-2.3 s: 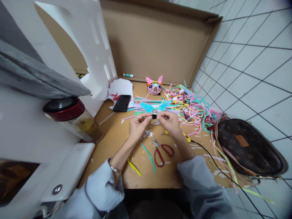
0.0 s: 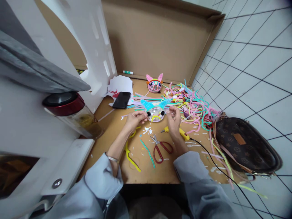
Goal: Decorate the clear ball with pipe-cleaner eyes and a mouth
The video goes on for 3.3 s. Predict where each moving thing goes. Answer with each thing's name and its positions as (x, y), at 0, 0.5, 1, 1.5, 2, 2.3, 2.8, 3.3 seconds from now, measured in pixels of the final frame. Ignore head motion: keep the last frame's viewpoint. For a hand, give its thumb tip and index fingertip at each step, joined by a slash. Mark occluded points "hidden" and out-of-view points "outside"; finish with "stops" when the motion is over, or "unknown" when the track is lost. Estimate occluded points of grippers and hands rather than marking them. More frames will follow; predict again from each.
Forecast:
right hand: (168, 112)/(170, 109) (163, 112)/(168, 107) (154, 113)/(168, 101) (151, 114)/(171, 102) (151, 116)/(170, 102) stops

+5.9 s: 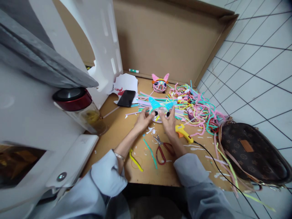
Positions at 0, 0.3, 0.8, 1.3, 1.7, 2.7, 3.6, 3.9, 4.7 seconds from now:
right hand: (161, 110)/(171, 105) (167, 108)/(172, 106) (174, 110)/(175, 107) (176, 110)/(175, 107) (194, 110)/(193, 118) (171, 119)/(167, 113) (209, 116)/(204, 124) (210, 118)/(201, 121) (208, 122)/(209, 119)

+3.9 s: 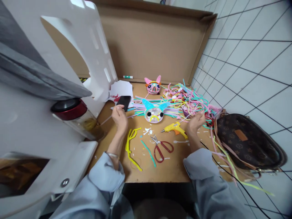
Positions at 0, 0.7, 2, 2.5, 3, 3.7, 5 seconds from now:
red pipe cleaner: hidden hidden hidden (211, 101) (181, 108) (135, 118) (141, 123)
yellow hot glue gun: (176, 128) (176, 128) (176, 128) (176, 128) (176, 128) (176, 128) (188, 125)
left hand: (118, 106)/(123, 107) (134, 115)/(133, 111) (139, 118)/(135, 125) (139, 116)/(135, 123) (142, 112)/(148, 112) (124, 102)/(128, 106) (132, 106)/(136, 110)
right hand: (203, 112)/(195, 116) (202, 117)/(202, 113) unknown

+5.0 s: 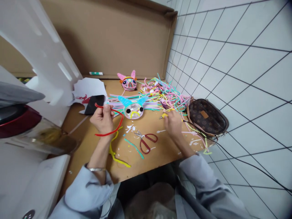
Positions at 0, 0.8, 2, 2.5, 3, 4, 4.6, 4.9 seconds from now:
red pipe cleaner: (121, 120) (126, 109) (130, 116) (131, 121) (123, 118) (133, 111) stops
left hand: (107, 104)/(112, 109) (109, 104)/(115, 108) (120, 107)/(125, 110) (115, 104)/(116, 110) (86, 102)/(91, 107) (130, 113)/(132, 111) stops
right hand: (164, 118)/(162, 115) (141, 107)/(138, 110) (132, 116)/(134, 123) (129, 120)/(127, 125) (130, 121)/(129, 127) (136, 112)/(137, 114) (137, 111)/(139, 115) (138, 110)/(137, 115)

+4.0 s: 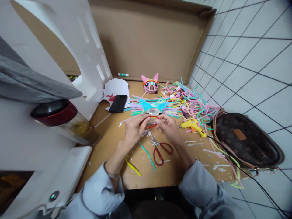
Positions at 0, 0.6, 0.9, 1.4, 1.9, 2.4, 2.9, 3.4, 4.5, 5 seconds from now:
red pipe cleaner: (153, 117) (153, 116) (153, 117) (153, 116) (148, 116) (146, 113) stops
left hand: (149, 119)/(151, 117) (150, 120)/(152, 119) (150, 119)/(151, 119) (150, 119)/(148, 117) (145, 117)/(144, 116) (143, 117)/(142, 116) (143, 118)/(143, 116) (144, 118)/(144, 117) stops
right hand: (155, 119)/(156, 120) (157, 118)/(158, 122) (158, 117)/(156, 122) (158, 117)/(157, 118) (152, 122)/(151, 116) (150, 116)/(147, 113) (150, 115)/(147, 113) (152, 116)/(148, 113) stops

